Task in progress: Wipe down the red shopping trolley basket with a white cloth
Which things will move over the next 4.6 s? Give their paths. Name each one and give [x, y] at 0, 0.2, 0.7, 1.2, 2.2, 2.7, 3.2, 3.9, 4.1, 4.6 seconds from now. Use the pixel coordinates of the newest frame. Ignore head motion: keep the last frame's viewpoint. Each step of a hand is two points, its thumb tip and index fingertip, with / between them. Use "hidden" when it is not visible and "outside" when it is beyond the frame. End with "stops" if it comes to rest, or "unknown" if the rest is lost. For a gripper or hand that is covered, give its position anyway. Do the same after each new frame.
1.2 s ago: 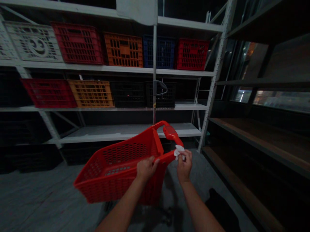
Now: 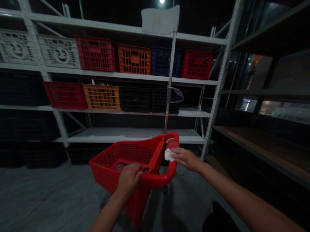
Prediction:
red shopping trolley: [133, 168] [132, 168] [131, 167] [133, 161] [136, 160] [134, 160] [135, 160] [138, 161] stops
white cloth: [169, 155] [161, 159] [155, 167] [159, 142] [161, 143] [141, 159] [150, 156] [163, 152] [168, 150] [140, 163]
left hand: [146, 169]/[145, 171] [169, 176]/[162, 171] [163, 177]/[156, 173] [152, 175]/[146, 171] [146, 171]/[141, 166] [146, 168]/[139, 162] [142, 168]/[135, 167] [136, 166]/[132, 169] [137, 166]/[133, 168] [134, 168]/[132, 169]
right hand: [175, 159]/[169, 156] [166, 160]/[160, 159] [155, 164]/[156, 168] [162, 143]/[158, 143] [166, 144]/[161, 145] [143, 153]/[139, 160] [166, 149]/[164, 154] [167, 161]/[163, 152] [172, 158]/[166, 150] [140, 172]/[137, 167]

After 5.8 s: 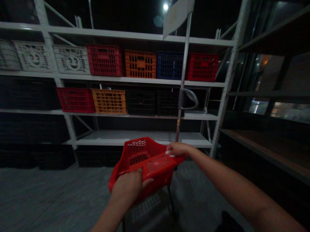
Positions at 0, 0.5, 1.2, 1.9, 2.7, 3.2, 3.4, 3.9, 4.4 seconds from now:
red shopping trolley: [144, 166] [146, 166] [148, 168] [149, 169] [144, 169] [145, 169] [146, 169] [151, 170] [154, 171]
white cloth: [170, 153] [170, 158] [175, 158] [178, 174] [163, 168] [165, 170] [164, 176] [178, 162] [159, 171]
left hand: [149, 178]/[139, 175] [147, 179]/[136, 177] [143, 179]/[133, 176] [138, 180]/[129, 175] [164, 177]/[163, 163] [153, 179]/[152, 174] [148, 178]/[148, 176] [143, 176]/[146, 170] [156, 179]/[148, 182]
right hand: [167, 155]/[170, 156] [176, 163]/[169, 157] [182, 172]/[175, 166] [179, 170]/[181, 170] [165, 169]/[163, 171] [170, 171]/[169, 173] [176, 181]/[168, 180] [182, 169]/[179, 166] [166, 175]/[160, 172]

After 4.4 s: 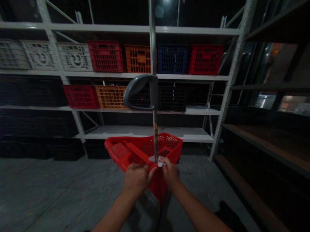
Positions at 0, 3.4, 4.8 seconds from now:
red shopping trolley: [153, 161] [160, 163] [165, 167]
white cloth: [158, 161] hidden [190, 167]
left hand: [154, 167]/[147, 171] [135, 164]/[130, 169] [135, 155]/[127, 158]

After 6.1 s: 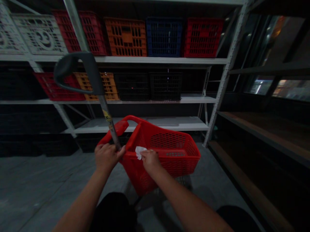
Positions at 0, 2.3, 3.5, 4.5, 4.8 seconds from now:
red shopping trolley: [158, 156] [153, 161] [151, 158] stops
white cloth: [140, 152] [171, 218] [159, 201] [159, 205] [151, 215]
left hand: [124, 148]/[117, 151] [169, 208]/[167, 210] [154, 190]/[150, 192] [149, 198]/[148, 197] [150, 187]/[146, 190]
right hand: [144, 157]/[139, 157] [160, 143]/[161, 146] [168, 192]/[172, 195] [162, 185]/[164, 185] [153, 198]/[156, 196]

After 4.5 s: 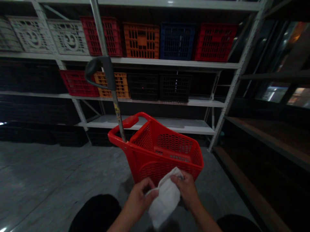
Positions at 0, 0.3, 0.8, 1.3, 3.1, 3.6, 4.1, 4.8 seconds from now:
white cloth: [166, 197] [158, 204] [154, 194] [161, 191] [145, 150] [166, 152] [173, 156] [183, 162]
left hand: [157, 188]/[156, 188] [158, 178]/[154, 181] [144, 174]/[145, 180] [150, 186]/[150, 191] [129, 134]/[126, 136] [129, 133]/[126, 133] [130, 133]/[127, 134] [134, 135]/[128, 129]
right hand: [169, 178]/[170, 179] [160, 189]/[163, 188] [164, 184]/[159, 183] [168, 182]/[164, 180] [144, 145]/[141, 149] [166, 154]/[162, 156] unknown

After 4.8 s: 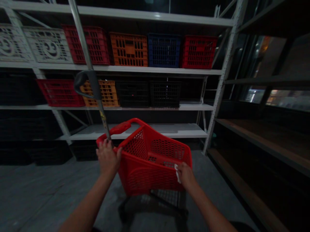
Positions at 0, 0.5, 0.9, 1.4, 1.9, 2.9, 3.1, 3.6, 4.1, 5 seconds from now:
red shopping trolley: [151, 162] [146, 157] [145, 155] [145, 156] [141, 160] [145, 162] [144, 159] [147, 160] [147, 161] [145, 164]
white cloth: [177, 172] [171, 174] [167, 176] [173, 173] [176, 169] [158, 192] [163, 181] [174, 177] [172, 175] [164, 186]
left hand: [123, 149]/[116, 142] [154, 161]/[153, 164] [162, 167]/[162, 171] [160, 167]/[158, 173] [152, 177]/[152, 183] [149, 179]/[151, 178] [162, 182]/[159, 189] [159, 187]/[155, 193] [154, 191]/[149, 197] [142, 200]/[136, 205]

